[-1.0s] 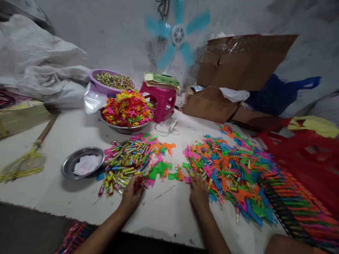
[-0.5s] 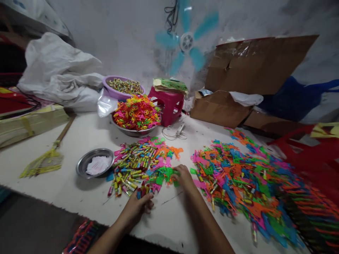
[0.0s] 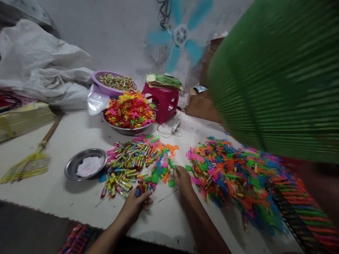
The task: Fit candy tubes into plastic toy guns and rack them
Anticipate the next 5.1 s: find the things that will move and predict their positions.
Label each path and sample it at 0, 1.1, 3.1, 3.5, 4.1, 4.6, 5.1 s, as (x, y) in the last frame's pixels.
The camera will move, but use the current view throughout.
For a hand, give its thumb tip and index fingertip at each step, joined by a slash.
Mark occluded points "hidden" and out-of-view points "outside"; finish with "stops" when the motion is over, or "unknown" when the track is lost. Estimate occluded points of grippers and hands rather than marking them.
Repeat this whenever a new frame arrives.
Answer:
bunch of red and blue candy tubes: (142, 189) (147, 195) (143, 191) (144, 188) (150, 189) (150, 191) (151, 192)
green toy gun: (172, 167) (163, 198) (188, 179) (188, 179) (188, 179) hidden hidden
green and orange toy gun: hidden hidden (170, 176) (171, 181) (170, 196) (180, 181) (169, 183)
left hand: (152, 190)/(148, 190) (156, 197)/(153, 193) (152, 191)/(151, 195) (152, 187)/(151, 188) (161, 188)/(155, 196) (162, 192)/(158, 194) (162, 192)/(160, 189)
right hand: (173, 169)/(170, 167) (165, 194)/(163, 202) (218, 169)/(215, 168) (169, 184)/(171, 183) (167, 198)/(168, 183) (176, 181)/(176, 186) (167, 184)/(166, 187)

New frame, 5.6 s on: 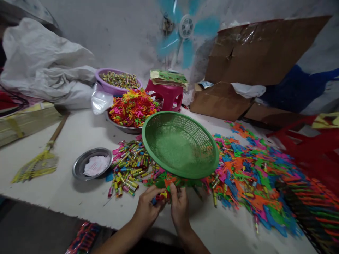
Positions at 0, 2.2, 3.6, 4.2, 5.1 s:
bunch of red and blue candy tubes: (159, 198) (114, 184) (148, 194) (159, 190) (157, 195)
green and orange toy gun: hidden (183, 179) (186, 180) (184, 182) (176, 186)
left hand: (168, 198)/(170, 193) (138, 185)/(136, 180) (158, 194)/(155, 188) (168, 189)/(164, 186) (169, 195)/(167, 191)
right hand: (172, 184)/(170, 186) (186, 180)/(186, 172) (219, 172)/(219, 169) (181, 185)/(184, 186) (173, 186)/(176, 190)

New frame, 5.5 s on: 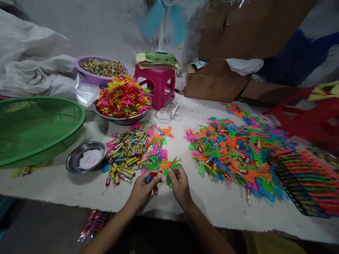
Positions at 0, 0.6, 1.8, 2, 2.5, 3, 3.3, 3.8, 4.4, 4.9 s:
bunch of red and blue candy tubes: (151, 177) (155, 184) (145, 175) (144, 173) (148, 174) (154, 180) (140, 173) (145, 168) (148, 169) (139, 168)
green toy gun: hidden (155, 166) (155, 164) (165, 166) (164, 170) (169, 171) (201, 154) hidden hidden hidden
pink toy gun with green trigger: hidden hidden hidden hidden hidden hidden hidden (176, 156) (163, 162) (157, 158)
left hand: (162, 175)/(163, 176) (165, 184)/(165, 185) unknown
right hand: (169, 169)/(171, 173) (171, 174)/(171, 176) (150, 173)/(151, 165) (157, 168)/(158, 167) (161, 170)/(165, 179) (165, 174)/(163, 179) (189, 155)/(192, 155) (174, 160)/(179, 163) (168, 167)/(166, 168) (173, 172)/(167, 160)

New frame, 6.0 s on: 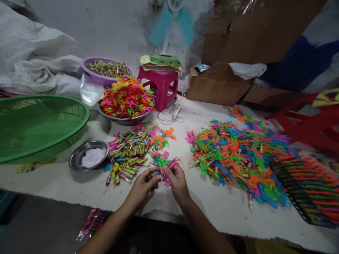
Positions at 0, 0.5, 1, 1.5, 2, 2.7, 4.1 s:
bunch of red and yellow candy tubes: hidden hidden hidden hidden (144, 175) (151, 176) (140, 173)
blue and pink toy gun: hidden (161, 164) (161, 164) (177, 159) stops
left hand: (161, 175)/(162, 171) (164, 178)/(167, 184) (147, 169)/(150, 168) (149, 176)/(153, 169) (143, 180)/(143, 179) (151, 174)/(154, 176) (150, 173)/(149, 169)
right hand: (165, 166)/(165, 169) (165, 168)/(166, 172) (177, 165)/(177, 159) (177, 165)/(176, 158) (149, 178)/(150, 172) (150, 181)/(150, 176) (183, 164)/(177, 155)

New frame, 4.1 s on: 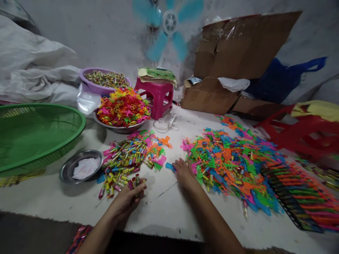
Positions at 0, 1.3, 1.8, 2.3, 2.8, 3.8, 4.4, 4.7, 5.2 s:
bunch of red and yellow candy tubes: (136, 183) (141, 178) (143, 182) (143, 183) (143, 183) (144, 182) (146, 185) (146, 186) (144, 191)
blue and pink toy gun: (172, 167) (160, 176) (161, 179) (165, 183) hidden hidden hidden hidden hidden
pink and green toy gun: (160, 162) (160, 162) (160, 162) (160, 162) (160, 162) (162, 168) (156, 174) (157, 174) (159, 185)
left hand: (145, 183)/(145, 179) (142, 175)/(140, 171) (144, 175)/(143, 173) unknown
right hand: (178, 173)/(173, 164) (155, 178)/(153, 182) (155, 181)/(151, 179) (159, 184)/(155, 185) (174, 161)/(173, 157) (164, 168)/(165, 175) (158, 173)/(160, 179) (160, 174)/(160, 176) (160, 183)/(160, 186)

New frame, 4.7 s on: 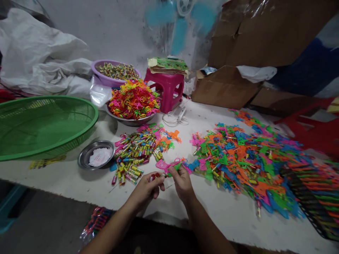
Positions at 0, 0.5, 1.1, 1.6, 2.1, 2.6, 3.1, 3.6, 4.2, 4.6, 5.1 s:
bunch of red and yellow candy tubes: (156, 177) (154, 182) (146, 171) (153, 181) (147, 172) (142, 170) (141, 174) (148, 174) (147, 176) (144, 172) (140, 171)
pink and green toy gun: (167, 167) (170, 178) hidden hidden hidden hidden hidden hidden hidden hidden hidden
orange toy gun with green trigger: hidden hidden hidden hidden (165, 142) (171, 149) (164, 169) (170, 166) (169, 170) (205, 153) hidden
left hand: (165, 176)/(166, 182) (166, 182)/(167, 187) (153, 168)/(153, 168) (157, 174)/(162, 179) (153, 169)/(153, 166) (150, 168)/(149, 167) (150, 172)/(149, 170) (158, 172)/(159, 167) (158, 176)/(159, 175) (157, 169)/(156, 167) (151, 169)/(151, 171)
right hand: (170, 167)/(169, 169) (170, 176)/(169, 178) (156, 160)/(157, 154) (160, 179)/(153, 171) (166, 158)/(157, 153) (165, 154)/(169, 150) (163, 171)/(168, 168) (168, 160)/(169, 164) (165, 165)/(168, 170) (195, 148)/(198, 153) (177, 144)/(182, 138)

